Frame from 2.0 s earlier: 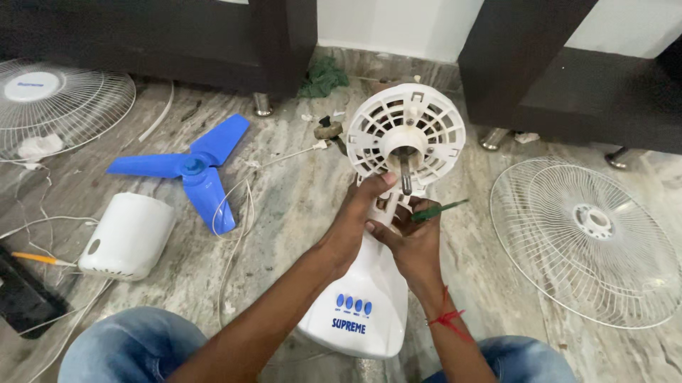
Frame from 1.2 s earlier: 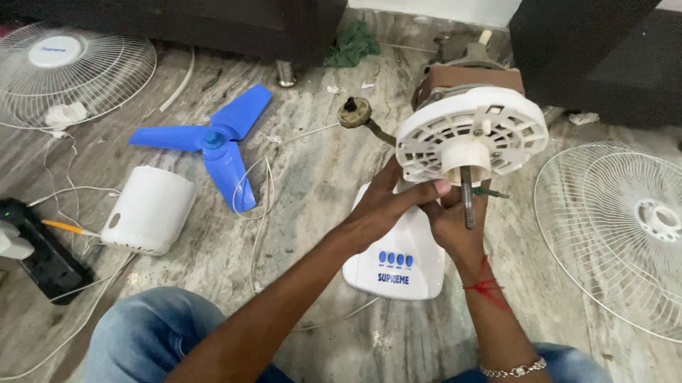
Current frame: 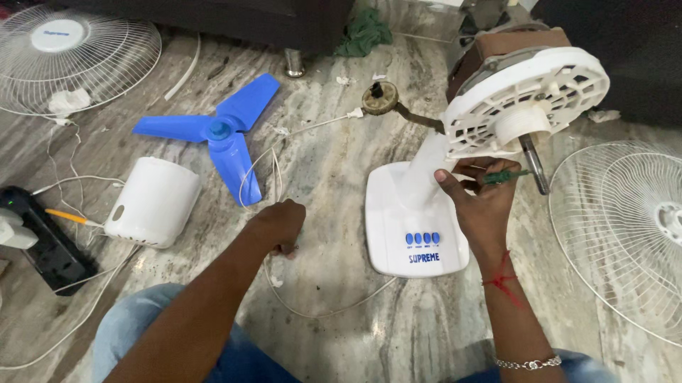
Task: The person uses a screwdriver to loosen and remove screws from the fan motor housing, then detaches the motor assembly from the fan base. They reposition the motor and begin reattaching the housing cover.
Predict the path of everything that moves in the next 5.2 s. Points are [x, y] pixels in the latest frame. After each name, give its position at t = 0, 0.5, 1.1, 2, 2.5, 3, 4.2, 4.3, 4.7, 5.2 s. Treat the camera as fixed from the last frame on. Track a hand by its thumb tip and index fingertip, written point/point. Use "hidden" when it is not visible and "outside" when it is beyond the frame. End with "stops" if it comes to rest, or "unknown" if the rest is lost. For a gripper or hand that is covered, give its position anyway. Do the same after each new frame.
white table fan body with exposed motor: [471, 144] [467, 144] [467, 144] [467, 144] [467, 144] [467, 144] [462, 133] [462, 134] [463, 141] [465, 136]
green screwdriver: [499, 177] [497, 178] [547, 168] [535, 219] [564, 202] stops
small metal screw: hidden hidden hidden [422, 183] [440, 176] [475, 198] [531, 161] [533, 147] hidden hidden
left hand: [285, 257]/[281, 246] [300, 255]/[288, 248] [320, 218]/[316, 226] [415, 191]/[417, 183] [431, 181]/[436, 168] [454, 197]/[441, 191] [505, 180]/[481, 115] [509, 180]/[484, 116] [500, 181]/[516, 115] [507, 186]/[512, 124]
right hand: [440, 174]/[482, 164] [439, 177]/[475, 176] [473, 212]/[509, 237] [497, 233]/[514, 244] [514, 222]/[527, 220] [483, 220]/[493, 194] [538, 169]/[556, 159] [535, 157]/[555, 148] [538, 147]/[549, 135] [528, 143]/[544, 130]

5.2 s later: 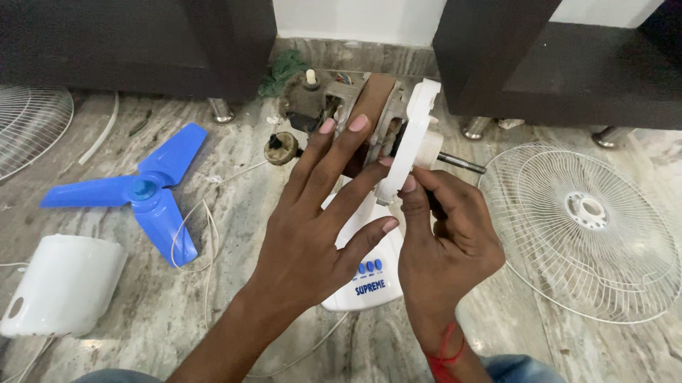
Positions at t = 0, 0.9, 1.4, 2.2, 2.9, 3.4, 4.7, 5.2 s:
left hand: [396, 223]/[387, 164] [387, 200]/[368, 180] [389, 202]/[370, 183] [386, 206]/[369, 188] stops
right hand: [408, 179]/[418, 166] [405, 184]/[415, 171] [411, 180]/[418, 165] [407, 177]/[416, 166] [413, 182]/[423, 179] [405, 177]/[419, 175] [408, 178]/[414, 166] [408, 181]/[409, 167]

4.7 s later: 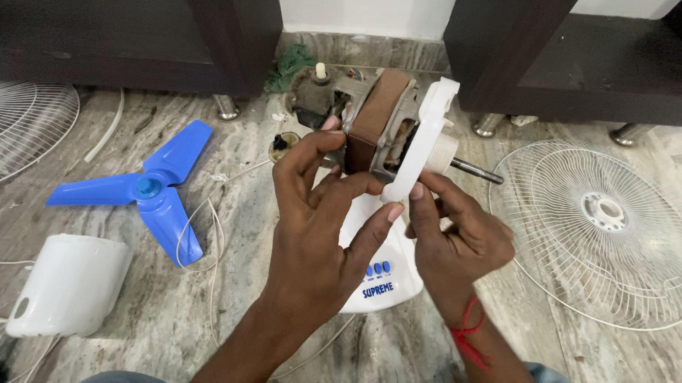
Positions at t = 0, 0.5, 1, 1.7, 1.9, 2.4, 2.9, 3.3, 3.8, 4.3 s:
green screwdriver: [434, 253] [434, 253] [434, 253] [434, 253] [434, 253] [434, 253] [447, 255] [449, 253] [559, 169] [541, 199]
right hand: [419, 179]/[426, 167] [420, 183]/[421, 168] [414, 181]/[426, 170] [418, 180]/[432, 162] [425, 189]/[419, 179] [430, 214]/[434, 216] [452, 266]/[452, 237] [450, 261]/[448, 252] [561, 184]/[560, 164] [498, 205]/[508, 190]

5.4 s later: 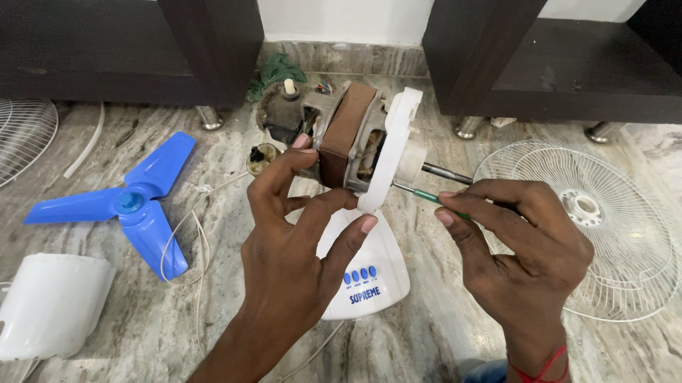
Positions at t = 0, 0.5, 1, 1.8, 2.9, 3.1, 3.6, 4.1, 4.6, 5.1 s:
green screwdriver: [445, 201] [448, 197] [460, 205] [459, 208] [466, 206] [464, 205] [463, 207] [462, 212] [464, 208] [465, 205]
right hand: [436, 206]/[451, 190] [448, 201]/[464, 192] [450, 207]/[474, 195] [446, 214]/[467, 199] [465, 207]/[502, 194] [473, 208]/[502, 196] [451, 212]/[480, 200] [469, 204]/[490, 195] [462, 211]/[504, 188] [465, 204]/[501, 182]

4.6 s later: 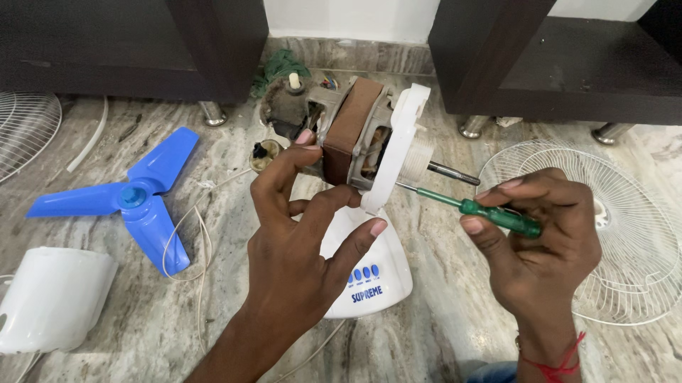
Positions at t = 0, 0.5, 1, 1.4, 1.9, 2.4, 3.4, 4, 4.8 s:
right hand: [468, 210]/[512, 188] [472, 204]/[508, 181] [477, 205]/[520, 192] [464, 215]/[518, 180] [476, 210]/[517, 191] [464, 211]/[502, 189] [467, 208]/[496, 210] stops

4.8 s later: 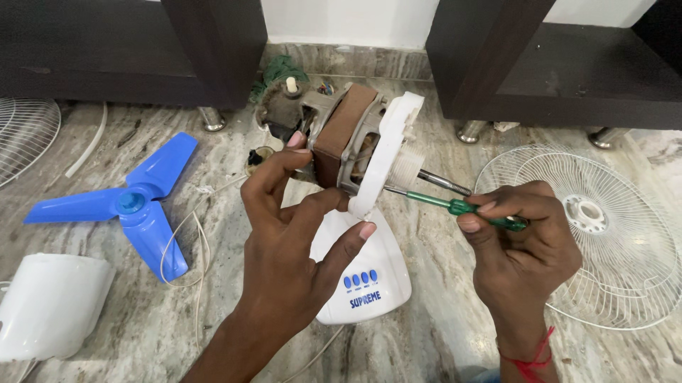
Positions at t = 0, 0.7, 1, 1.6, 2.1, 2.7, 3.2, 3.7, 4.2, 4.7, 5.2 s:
green screwdriver: [459, 206] [461, 210] [461, 211] [458, 211] [460, 211] [460, 210] [461, 209] [458, 210] [451, 213] [453, 208] [451, 220]
right hand: [465, 208]/[487, 211] [459, 210]/[473, 201] [458, 212]/[468, 201] [460, 211]/[467, 199] [464, 212]/[470, 199] [463, 210]/[472, 197] [462, 213]/[472, 200] [460, 203]/[470, 211] [452, 209]/[461, 210] [448, 207]/[465, 212] [449, 216]/[458, 211]

